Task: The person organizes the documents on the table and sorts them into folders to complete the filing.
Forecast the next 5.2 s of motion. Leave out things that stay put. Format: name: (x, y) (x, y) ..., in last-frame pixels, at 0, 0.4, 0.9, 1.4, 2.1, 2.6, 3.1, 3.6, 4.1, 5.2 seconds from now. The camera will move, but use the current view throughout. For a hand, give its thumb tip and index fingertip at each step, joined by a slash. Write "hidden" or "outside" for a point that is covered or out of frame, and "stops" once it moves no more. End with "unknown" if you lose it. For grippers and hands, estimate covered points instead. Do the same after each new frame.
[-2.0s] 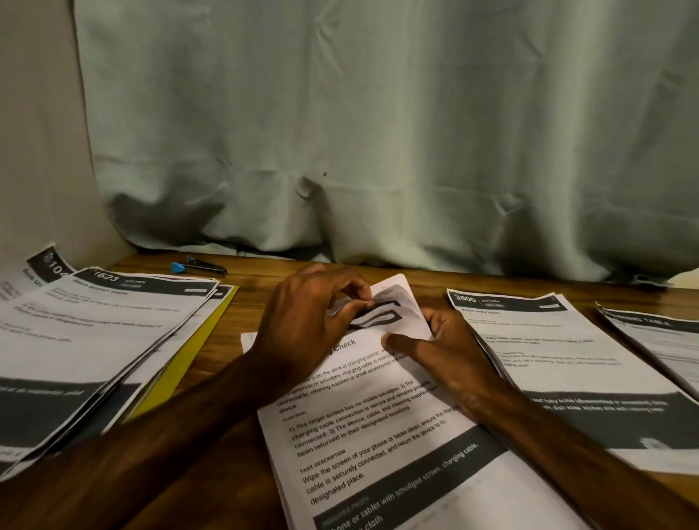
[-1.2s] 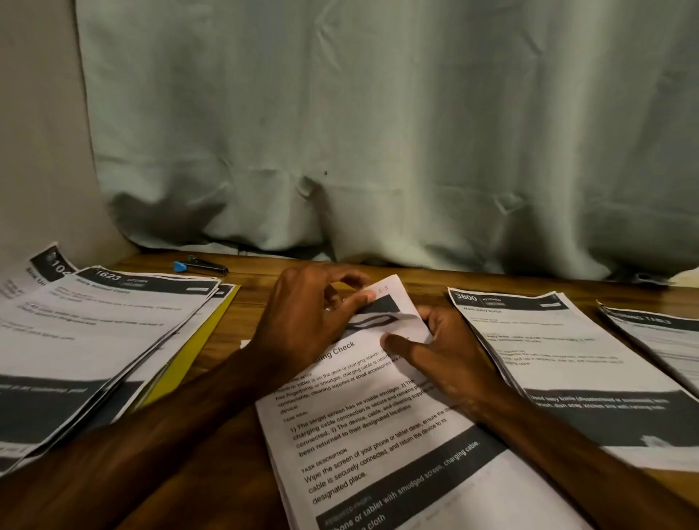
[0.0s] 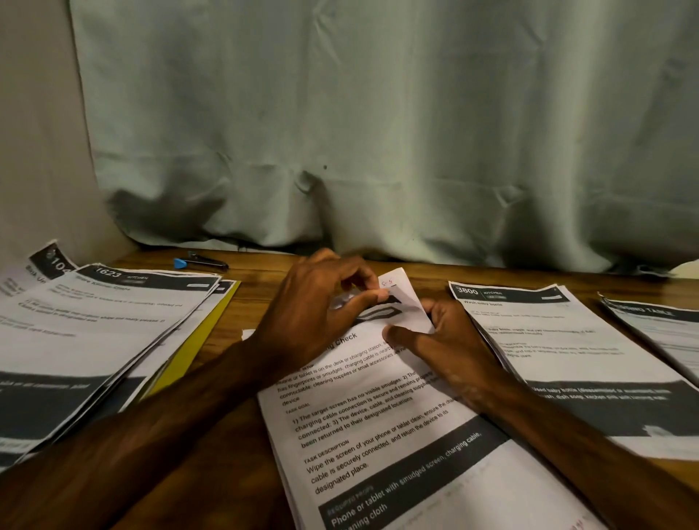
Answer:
left hand: (389, 295)/(377, 289) (372, 272)/(375, 275) (378, 280)/(378, 278) (374, 297)/(382, 271) (379, 298)/(383, 280) (373, 311)/(375, 301) (374, 312)/(378, 302) (376, 312)/(379, 303) (363, 267)/(364, 259) (376, 306)/(374, 295)
right hand: (387, 333)/(389, 316) (384, 329)/(389, 310) (383, 331)/(386, 312) (386, 328)/(386, 312) (382, 332)/(384, 313) (381, 323)/(383, 314) (380, 321)/(382, 319) (380, 325)/(382, 312) stops

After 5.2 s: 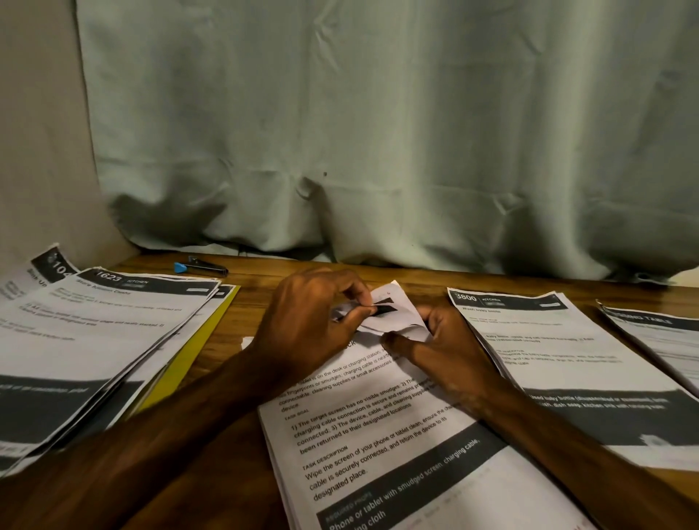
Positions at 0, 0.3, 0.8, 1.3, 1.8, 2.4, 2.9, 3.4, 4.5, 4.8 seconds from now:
left hand: (373, 313)/(371, 302) (382, 315)/(375, 303) (374, 310)/(377, 295) (374, 309)/(373, 302) (371, 315)/(373, 305) (371, 314)/(369, 305) (374, 320)/(373, 278) (377, 322)/(383, 309) (366, 324)/(374, 314) (362, 322)/(372, 309)
right hand: (382, 337)/(380, 315) (378, 337)/(380, 317) (382, 339)/(382, 320) (382, 338)/(383, 320) (378, 337)/(382, 322) (418, 304)/(394, 296) (400, 313)/(397, 303) (411, 313)/(412, 305) (421, 328)/(414, 325) (420, 331)/(411, 329)

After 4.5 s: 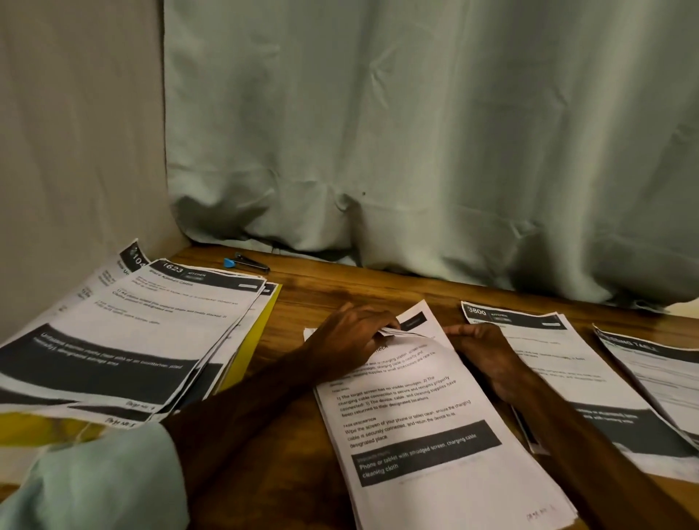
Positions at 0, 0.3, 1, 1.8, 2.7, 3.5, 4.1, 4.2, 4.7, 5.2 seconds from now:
paper stack headed 2652 Screen Cleaning Check: (413, 415) (413, 414) (415, 410) (407, 419) (396, 405) (415, 410) (408, 422) (406, 419) (409, 356) (441, 252)
printed sheet headed 3565: hidden hidden (452, 318) (518, 232) hidden hidden hidden hidden hidden hidden
left hand: (393, 332)/(399, 323) (390, 329)/(398, 319) (381, 323)/(393, 309) (384, 336)/(399, 324) (383, 322)/(385, 304) (399, 357)/(361, 297) (379, 361)/(352, 330) (372, 362)/(353, 332) (381, 269)/(360, 236) (414, 212)/(398, 202)
right hand: (439, 338)/(432, 335) (437, 340)/(430, 338) (469, 291)/(463, 288) (645, 189)/(638, 189) (434, 308)/(417, 324) (421, 364)/(448, 320) (412, 372)/(426, 328) (411, 371)/(425, 328) (434, 326)/(434, 309) (486, 255)/(506, 242)

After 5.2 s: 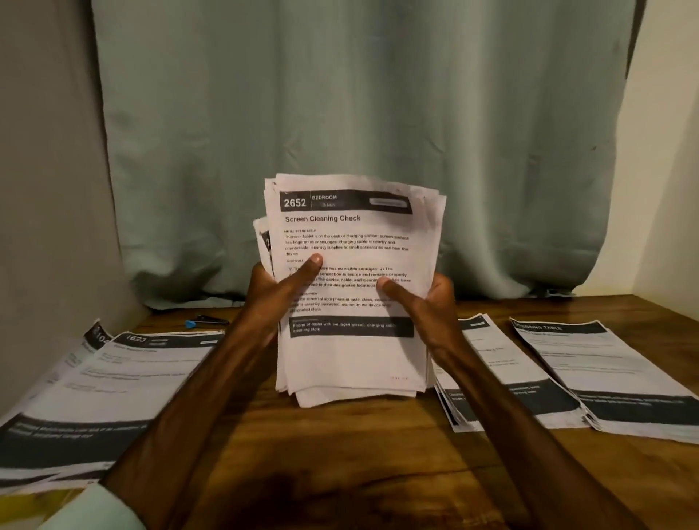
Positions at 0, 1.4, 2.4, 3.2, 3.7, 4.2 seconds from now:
paper stack headed 2652 Screen Cleaning Check: (352, 286) (361, 327) (348, 374) (351, 393) stops
stack of kitchen task sheets: (109, 402) (109, 402) (109, 402) (109, 402) (129, 403) (124, 401)
left hand: (322, 261)/(313, 254) (325, 278)/(320, 283) (315, 365)/(305, 356) (260, 355)/(250, 353) (110, 419)/(79, 404) (110, 416)/(81, 403)
right hand: (383, 283)/(399, 270) (400, 292)/(404, 288) (410, 353)/(411, 346) (290, 390)/(283, 389) (165, 415)/(185, 391) (154, 402)/(172, 388)

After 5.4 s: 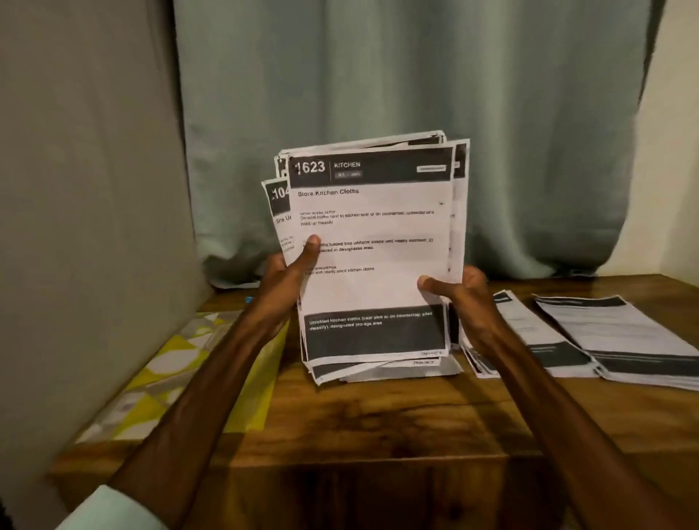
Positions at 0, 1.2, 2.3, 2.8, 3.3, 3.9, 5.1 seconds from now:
stack of kitchen task sheets: (371, 258) (427, 311) (419, 333) (409, 321) (417, 313) (417, 316) (420, 318)
left hand: (319, 243)/(327, 240) (387, 253)/(369, 250) (374, 303)/(377, 300) (368, 297)/(371, 292) (367, 297)/(364, 297) (367, 302)/(360, 303) (359, 304)/(362, 302)
right hand: (421, 279)/(427, 265) (462, 271)/(470, 262) (441, 317)/(436, 303) (443, 320)/(433, 301) (449, 317)/(443, 298) (450, 319)/(445, 301) (459, 314)/(452, 301)

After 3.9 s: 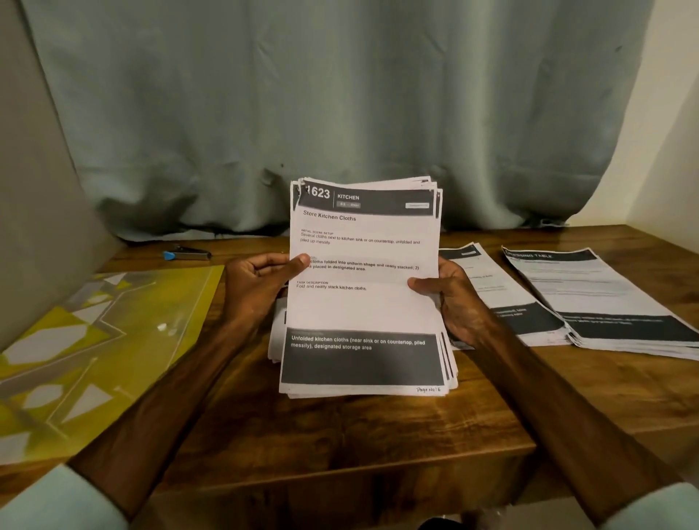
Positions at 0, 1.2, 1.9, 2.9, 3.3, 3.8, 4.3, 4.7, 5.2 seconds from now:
stack of kitchen task sheets: (366, 287) (367, 300) (461, 351) (498, 372) (513, 394) stops
printed sheet headed 1623 Kitchen: hidden hidden (352, 287) (343, 296) (343, 294) (332, 298) (335, 309) (321, 394) hidden
printed sheet headed 104 Kitchen: hidden hidden hidden (460, 330) (455, 306) (487, 228) (492, 221) (336, 295) (322, 317)
left hand: (307, 262)/(299, 263) (298, 264)/(302, 262) (293, 268)/(301, 258) (290, 272)/(298, 265) (290, 272)/(296, 264) (281, 269)/(279, 255) (288, 278)/(299, 281) (290, 250)/(306, 258) (295, 271)/(287, 258)
right hand: (410, 282)/(405, 258) (421, 276)/(414, 258) (445, 277)/(437, 270) (464, 289)/(474, 283) (489, 268)/(491, 263) (544, 247)/(545, 243) (534, 252)/(523, 247) (380, 267)/(377, 254) (430, 288)/(432, 285)

